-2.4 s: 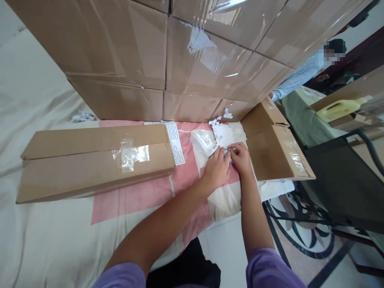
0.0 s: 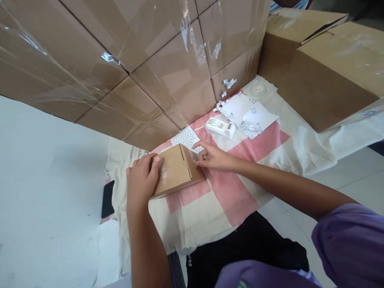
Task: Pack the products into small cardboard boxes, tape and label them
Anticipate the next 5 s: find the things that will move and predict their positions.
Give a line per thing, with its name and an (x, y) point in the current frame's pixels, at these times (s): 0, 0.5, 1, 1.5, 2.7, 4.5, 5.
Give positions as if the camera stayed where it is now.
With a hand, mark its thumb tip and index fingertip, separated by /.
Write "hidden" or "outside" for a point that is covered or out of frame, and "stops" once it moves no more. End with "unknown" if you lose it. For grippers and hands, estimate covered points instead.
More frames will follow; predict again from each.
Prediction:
small cardboard box: (174, 170) (171, 174) outside (312, 66) stops
small cardboard box: hidden hidden hidden hidden (146, 109) (129, 109) (131, 112)
green spray can: hidden hidden hidden (83, 141) (96, 108) (95, 135) (100, 140)
left hand: (156, 158)/(159, 157) (147, 159)/(150, 156) (164, 178)/(165, 177) (149, 183)/(151, 182) (130, 102)/(118, 89) unknown
right hand: (195, 163)/(193, 153) (192, 185)/(179, 140) unknown

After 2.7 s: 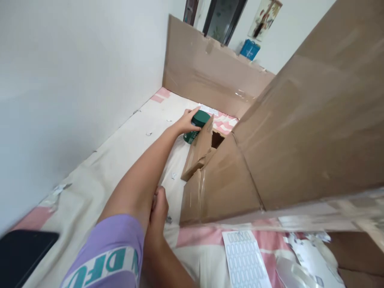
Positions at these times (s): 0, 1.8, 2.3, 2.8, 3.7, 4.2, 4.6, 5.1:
small cardboard box: (203, 150) (196, 138) (192, 141) (108, 190) hidden outside outside outside
green spray can: (196, 126) (173, 169) (165, 173) hidden hidden hidden hidden hidden
right hand: (146, 198)/(144, 200) (135, 200)/(133, 202) (135, 199)/(134, 204) unknown

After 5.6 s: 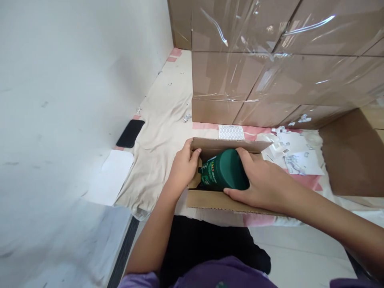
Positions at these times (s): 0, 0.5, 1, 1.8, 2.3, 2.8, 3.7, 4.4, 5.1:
small cardboard box: (225, 176) (237, 183) (243, 188) (228, 195) (243, 203) (244, 208) (232, 167) (192, 155) (192, 155)
green spray can: (223, 170) (230, 168) (250, 170) (219, 186) (228, 192) (195, 151) stops
left hand: (199, 150)/(199, 141) (213, 177)/(203, 177) (213, 205)/(214, 193) (179, 211)/(173, 200) (184, 203)/(186, 196) (215, 222)/(217, 196) (232, 187)/(227, 165) (248, 184)/(271, 167) (278, 160)/(269, 135)
right hand: (227, 186)/(237, 154) (233, 172)/(244, 157) (271, 168)/(269, 149) (259, 180)/(261, 188) (269, 204)/(282, 212) (354, 204)/(308, 179) (289, 154)/(290, 147) (292, 148)/(283, 153) (294, 154)/(288, 159)

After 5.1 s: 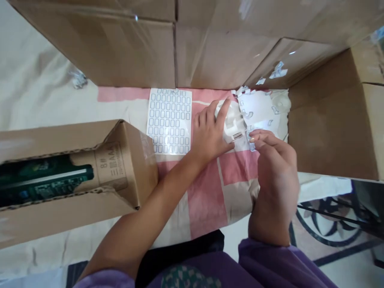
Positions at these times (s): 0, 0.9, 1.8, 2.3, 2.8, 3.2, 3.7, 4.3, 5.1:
small cardboard box: (72, 180) (72, 180) (72, 180) (72, 180) (72, 180) (74, 169) (67, 170) (82, 171) outside
strip of clear tape: hidden hidden (236, 141) (243, 140) (164, 235) (41, 184) (83, 167) (67, 166) hidden
small white label sticker: hidden hidden hidden hidden hidden hidden hidden (138, 143) (148, 175)
left hand: (239, 139)/(229, 101) (237, 136)/(230, 99) (234, 138)/(234, 100) (240, 134)/(237, 139) unknown
right hand: (259, 137)/(250, 144) (232, 139)/(239, 150) (238, 144)/(248, 153) (236, 148)/(242, 145) unknown

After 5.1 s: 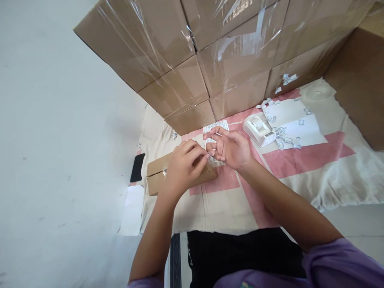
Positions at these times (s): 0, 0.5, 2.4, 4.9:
small cardboard box: (177, 170) (177, 170) outside outside
red snack bag: (161, 114) (161, 114) (161, 114) (140, 125)
small white label sticker: (213, 152) (203, 150) hidden hidden
left hand: (206, 154)/(206, 159) (199, 153)/(200, 156) (195, 160)/(197, 164) (144, 132)/(144, 130)
right hand: (222, 131)/(214, 133) (205, 148)/(205, 150) unknown

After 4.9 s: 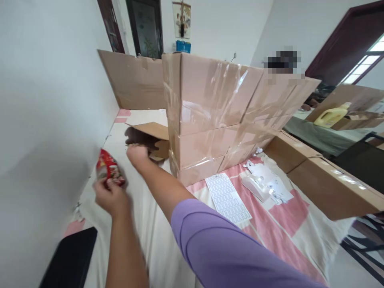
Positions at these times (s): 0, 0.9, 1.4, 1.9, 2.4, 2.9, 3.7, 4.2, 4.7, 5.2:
small cardboard box: hidden outside outside outside outside (273, 270) (243, 250) (242, 251) (236, 246) (235, 244)
red snack bag: (109, 170) (193, 247) outside hidden hidden hidden hidden hidden hidden hidden

